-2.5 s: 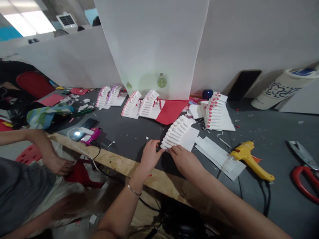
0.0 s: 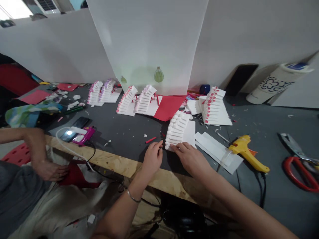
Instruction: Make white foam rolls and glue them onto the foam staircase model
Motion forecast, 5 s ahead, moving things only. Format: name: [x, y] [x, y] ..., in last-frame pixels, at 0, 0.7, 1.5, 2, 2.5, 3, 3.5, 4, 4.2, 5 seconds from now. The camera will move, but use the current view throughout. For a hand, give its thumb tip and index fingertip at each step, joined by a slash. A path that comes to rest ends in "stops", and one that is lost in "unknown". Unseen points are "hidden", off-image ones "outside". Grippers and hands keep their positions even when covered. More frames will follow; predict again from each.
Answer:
yellow hot glue gun: [244, 149] [244, 149] [244, 149] [244, 149] [244, 149] [245, 146] [262, 145] [269, 148] stops
narrow white foam strip: [214, 155] [214, 155] [214, 155] [214, 155] [214, 155] [238, 162] [227, 150] [225, 126] [213, 136] [236, 141]
wide white foam strip: [220, 151] [220, 151] [220, 151] [220, 151] [220, 151] [228, 148] [226, 146] [219, 121] [208, 129] [224, 134]
left hand: [160, 150]/[164, 142] [162, 138]/[164, 131] [152, 140]/[158, 147] [216, 184]/[208, 187] outside [234, 157]/[223, 156] [208, 138]/[210, 138] [208, 128]/[206, 120] [205, 137]/[200, 127] [205, 147]/[204, 146]
right hand: [181, 155]/[171, 147] [181, 150]/[174, 146] [181, 131]/[180, 133] [212, 173]/[204, 177] unknown

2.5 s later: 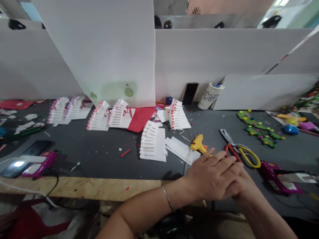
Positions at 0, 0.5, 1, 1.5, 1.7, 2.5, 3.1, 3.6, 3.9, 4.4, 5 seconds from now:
yellow hot glue gun: [199, 145] [201, 146] [212, 143] stops
narrow white foam strip: [179, 154] [193, 161] [188, 151] [179, 134] [175, 142] [191, 144] [179, 162] [156, 179] [155, 173] [155, 170] [157, 171]
wide white foam strip: [183, 149] [189, 150] [189, 148] [179, 129] [174, 136] [187, 138] [199, 131] stops
left hand: [239, 184]/[240, 167] [194, 156]/[188, 157] [176, 143]/[178, 144] [171, 136]/[170, 130] [170, 144]/[166, 136] [175, 152]/[174, 151] [162, 164]/[168, 165] [146, 184]/[150, 180] [146, 179]/[148, 179] [144, 173]/[143, 176] [145, 173]/[141, 175]

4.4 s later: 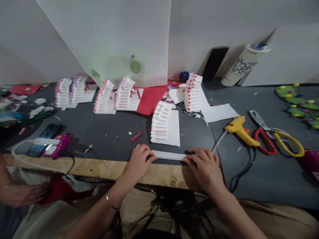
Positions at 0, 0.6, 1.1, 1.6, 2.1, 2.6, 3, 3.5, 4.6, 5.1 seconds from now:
narrow white foam strip: [168, 155] [169, 156] [170, 157] [171, 154] [173, 141] [176, 138] stops
left hand: [155, 157]/[154, 159] [156, 156]/[151, 158] [154, 157]/[154, 158] [155, 153]/[153, 155] [163, 142]/[163, 145] [160, 140]/[160, 141] [161, 138]/[158, 141] [160, 139]/[157, 141] [160, 141]/[170, 140] [162, 141]/[162, 141]
right hand: [187, 158]/[186, 160] [187, 157]/[189, 161] [188, 160]/[188, 161] [190, 154]/[189, 155] [188, 139]/[188, 143] [195, 139]/[194, 141] [194, 137]/[196, 140] [193, 136]/[198, 140] [182, 157]/[182, 140] [196, 142]/[193, 142]

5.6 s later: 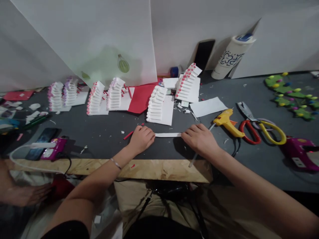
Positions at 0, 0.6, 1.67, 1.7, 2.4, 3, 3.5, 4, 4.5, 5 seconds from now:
left hand: [154, 137]/[153, 138] [153, 138]/[152, 139] [153, 137]/[150, 138] [153, 137]/[151, 137] [149, 137]/[165, 139] [142, 139]/[154, 138] [166, 141]/[167, 141] [166, 138]/[164, 139] [165, 136]/[164, 137] [165, 135]/[164, 135]
right hand: [184, 137]/[186, 140] [184, 136]/[184, 137] [183, 135]/[187, 138] [183, 135]/[187, 137] [182, 136]/[177, 134] [177, 154]/[176, 138] [178, 148]/[176, 138] [181, 138]/[183, 141] [180, 136]/[182, 139] [181, 134]/[183, 136]

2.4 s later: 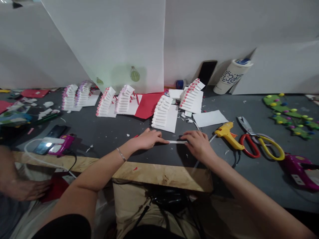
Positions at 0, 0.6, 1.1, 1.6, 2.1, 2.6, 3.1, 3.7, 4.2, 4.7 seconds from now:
narrow white foam strip: [174, 142] [169, 142] [174, 142] [176, 142] [175, 141] [175, 141] [177, 139] [180, 128] [190, 129] [198, 135]
left hand: [153, 140]/[168, 143] [146, 141]/[158, 142] [169, 146]/[170, 145] [169, 143]/[167, 143] [168, 140]/[167, 141] [169, 139]/[167, 140] [170, 141]/[171, 141] [175, 132]/[176, 134] [177, 133]/[179, 139] [191, 134]/[193, 143]
right hand: [185, 142]/[180, 139] [179, 159]/[179, 143] [181, 153]/[179, 143] [184, 144]/[185, 147] [183, 141]/[184, 144] [183, 140]/[186, 142] [186, 139]/[186, 143] [195, 127]/[190, 128] [204, 123]/[199, 124] [205, 133]/[199, 131]

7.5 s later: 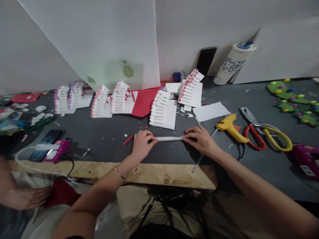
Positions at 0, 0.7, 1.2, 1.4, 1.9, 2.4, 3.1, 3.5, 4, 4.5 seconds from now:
narrow white foam strip: [169, 138] [169, 139] [170, 136] [171, 138] [171, 138] [172, 139] [172, 137] [174, 137] [177, 137] [184, 140]
left hand: [156, 141]/[156, 142] [155, 141]/[154, 138] [155, 137]/[155, 141] [156, 139]/[156, 142] [155, 139]/[153, 141] [156, 139]/[158, 138] [162, 138]/[160, 140] [167, 138]/[161, 138] [167, 139]/[168, 140] [178, 142]/[179, 142]
right hand: [185, 137]/[183, 139] [185, 137]/[186, 135] [186, 136]/[187, 139] [187, 138]/[187, 141] [187, 137]/[188, 139] [186, 136]/[185, 138] [183, 137]/[186, 141] [183, 137]/[186, 139] [186, 136]/[186, 138] [191, 142]/[191, 138]

